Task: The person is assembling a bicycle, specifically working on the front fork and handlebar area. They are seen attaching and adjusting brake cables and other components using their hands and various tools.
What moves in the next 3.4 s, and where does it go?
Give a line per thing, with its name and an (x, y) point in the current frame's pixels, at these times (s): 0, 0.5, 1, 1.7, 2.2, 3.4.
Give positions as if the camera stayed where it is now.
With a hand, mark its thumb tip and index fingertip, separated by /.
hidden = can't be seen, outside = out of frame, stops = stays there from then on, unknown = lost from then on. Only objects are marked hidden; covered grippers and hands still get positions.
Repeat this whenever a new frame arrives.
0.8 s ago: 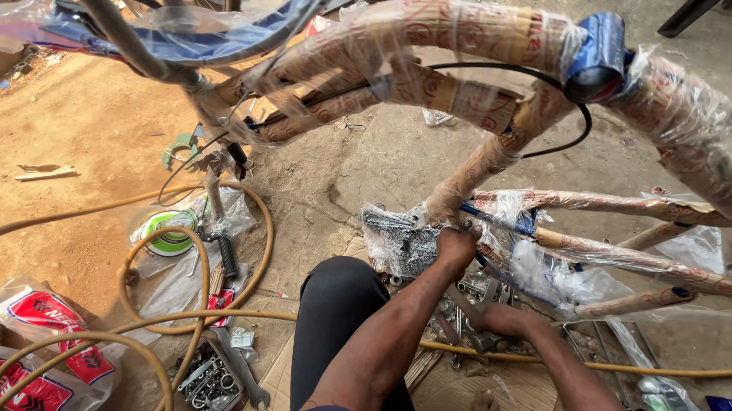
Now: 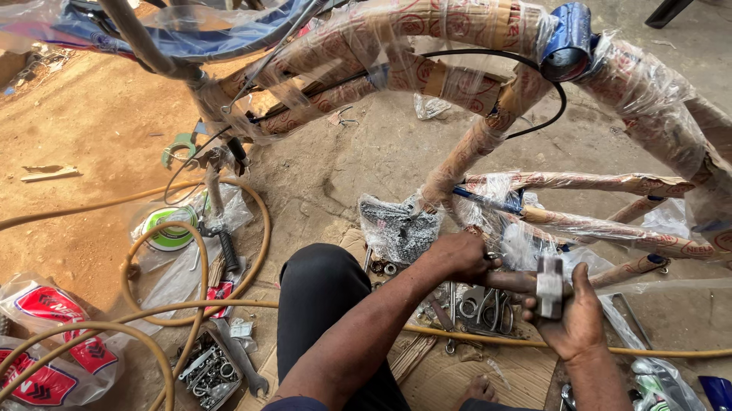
hammer with wooden handle: (535, 284) (523, 275) (500, 276) (534, 267) (543, 276) outside
small metal ring part: (489, 256) (500, 261) (495, 264) (498, 240) (503, 235) (595, 318)
left hand: (502, 267)/(473, 273) (516, 272)/(488, 279) (502, 276)/(488, 272) (493, 248)/(493, 246) (505, 242)/(508, 251) (586, 330)/(586, 329)
right hand: (577, 264)/(535, 270) (553, 261)/(537, 261) (503, 270)/(510, 260) (529, 267)/(548, 253) (535, 273)/(560, 256) outside

